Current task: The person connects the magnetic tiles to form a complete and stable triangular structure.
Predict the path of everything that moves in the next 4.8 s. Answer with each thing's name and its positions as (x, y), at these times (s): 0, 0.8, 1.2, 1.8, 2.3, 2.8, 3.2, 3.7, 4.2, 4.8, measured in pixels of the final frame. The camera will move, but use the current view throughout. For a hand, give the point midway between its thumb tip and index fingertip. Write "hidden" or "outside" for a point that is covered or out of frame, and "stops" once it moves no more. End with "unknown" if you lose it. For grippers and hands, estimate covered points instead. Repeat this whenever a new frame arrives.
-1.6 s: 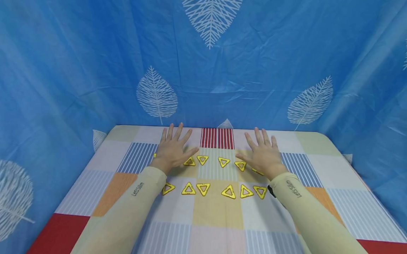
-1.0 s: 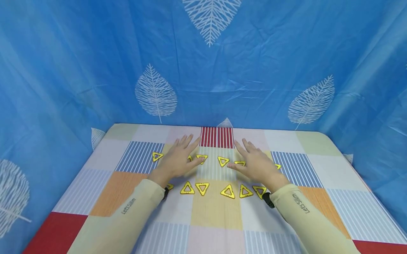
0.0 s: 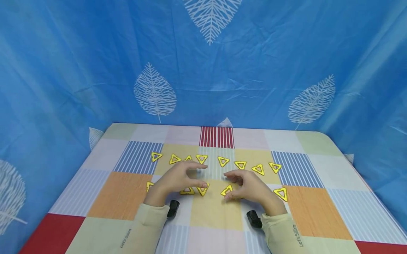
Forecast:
yellow and red triangular magnetic tile: (203, 189) (203, 189) (203, 188) (205, 188) (210, 189) (216, 194) (215, 194) stops
left hand: (208, 177) (206, 190) (207, 192) (211, 190) (213, 192) (218, 196) stops
right hand: (225, 187) (227, 192) (228, 192) (229, 192) (229, 192) (231, 190) (233, 192) (231, 187) (225, 189) (221, 192)

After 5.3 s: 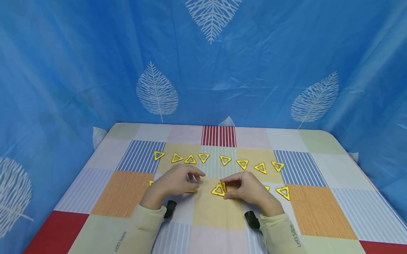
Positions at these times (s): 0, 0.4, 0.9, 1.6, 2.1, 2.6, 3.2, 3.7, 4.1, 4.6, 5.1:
yellow and red triangular magnetic tile: hidden (189, 188) (189, 187) (190, 186) (193, 180) (200, 181) (217, 182) (218, 183) (217, 183) (215, 185) (214, 190)
left hand: (203, 182) (187, 185) (188, 190) (190, 186) (194, 181) (202, 182) (219, 184) (221, 185) (222, 186) (217, 185) (221, 191)
right hand: (222, 190) (223, 190) (223, 190) (223, 190) (223, 190) (223, 190) (224, 189) (223, 189) (223, 189) (225, 188) (235, 185)

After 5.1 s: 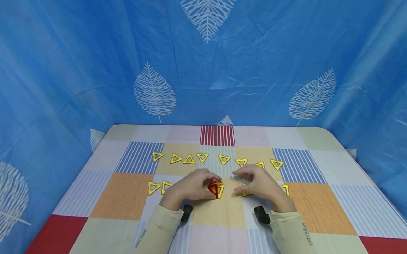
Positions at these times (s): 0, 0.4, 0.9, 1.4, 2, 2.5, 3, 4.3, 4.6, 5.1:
yellow and red triangular magnetic tile: (218, 190) (217, 190) (217, 190) (217, 190) (218, 190) (220, 190) (220, 191) (226, 184) (231, 180) (232, 181)
yellow and red triangular magnetic tile: (218, 186) (217, 185) (217, 185) (217, 185) (218, 185) (221, 186) (220, 186) (226, 181) (232, 177) (232, 178)
yellow and red triangular magnetic tile: (214, 190) (215, 190) (215, 189) (215, 190) (216, 189) (218, 190) (218, 190) (223, 183) (228, 180) (228, 180)
yellow and red triangular magnetic tile: (247, 190) (247, 190) (247, 190) (246, 187) (238, 187) (231, 189) (224, 188) (231, 182) (236, 179) (236, 179)
left hand: (220, 190) (220, 191) (221, 191) (221, 190) (220, 190) (223, 191) (223, 191) (218, 189) (216, 187) (194, 179)
right hand: (234, 184) (247, 188) (250, 192) (248, 189) (239, 189) (233, 191) (225, 190) (226, 186) (232, 182) (232, 182)

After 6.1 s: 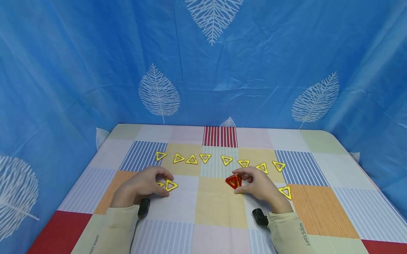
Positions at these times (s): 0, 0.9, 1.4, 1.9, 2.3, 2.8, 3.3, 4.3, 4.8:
yellow and red triangular magnetic tile: (171, 186) (210, 194) stops
yellow and red triangular magnetic tile: hidden hidden hidden (264, 190) (264, 190) (263, 190) (258, 182) (235, 190) (229, 193)
left hand: (173, 188) (212, 195) stops
right hand: (235, 183) (234, 183) (237, 179) (258, 184) (267, 190) (266, 191) (261, 185) (238, 191) (228, 193)

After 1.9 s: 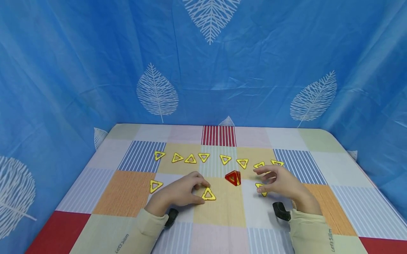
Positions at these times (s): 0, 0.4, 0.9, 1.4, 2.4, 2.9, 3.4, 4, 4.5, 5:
yellow and red triangular magnetic tile: (261, 188) (261, 188) (262, 189) (257, 181) (234, 189) (228, 192) (225, 189) (214, 189) stops
left hand: (209, 196) (209, 196) (210, 196) (210, 196) (211, 196) (211, 196) (211, 196) (208, 193) (205, 193) (156, 181)
right hand: (256, 182) (266, 189) (265, 190) (259, 184) (236, 190) (227, 192) (225, 194) (215, 193) stops

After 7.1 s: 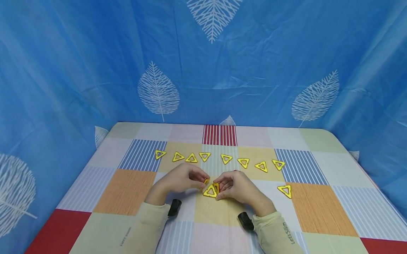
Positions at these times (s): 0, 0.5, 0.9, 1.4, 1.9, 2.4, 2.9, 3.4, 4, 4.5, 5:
yellow and red triangular magnetic tile: (261, 167) (261, 167) (261, 167) (261, 167) (261, 167) (261, 167) (262, 166) (263, 166) (257, 160) (244, 160) (229, 174)
left hand: (208, 183) (211, 186) (212, 186) (211, 186) (212, 190) stops
right hand: (216, 193) (215, 192) (214, 191) (218, 187) (242, 170) (261, 165) (266, 169) (268, 168) (261, 160) (248, 162) (231, 174)

